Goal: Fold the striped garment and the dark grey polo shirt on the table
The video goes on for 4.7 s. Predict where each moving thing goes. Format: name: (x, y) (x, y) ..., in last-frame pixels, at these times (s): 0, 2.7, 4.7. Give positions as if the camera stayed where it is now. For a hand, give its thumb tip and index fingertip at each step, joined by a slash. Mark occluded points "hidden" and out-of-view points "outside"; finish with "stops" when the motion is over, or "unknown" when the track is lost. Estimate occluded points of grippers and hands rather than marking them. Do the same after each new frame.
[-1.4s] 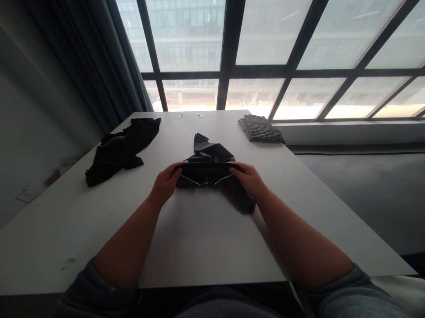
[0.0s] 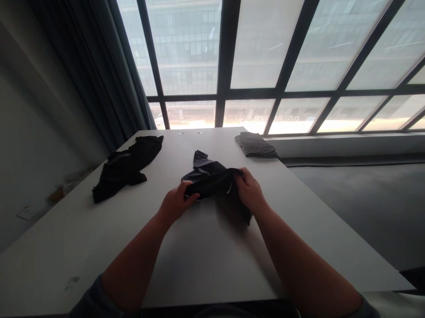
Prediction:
dark grey polo shirt: (212, 180) (196, 159) (204, 184)
right hand: (235, 173)/(234, 178) (290, 52)/(298, 51) (331, 22)/(334, 23)

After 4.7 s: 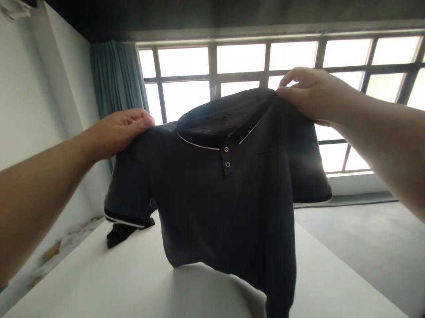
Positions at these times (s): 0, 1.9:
dark grey polo shirt: (222, 199) (235, 211)
left hand: (154, 122)/(152, 128) (194, 141)/(190, 146)

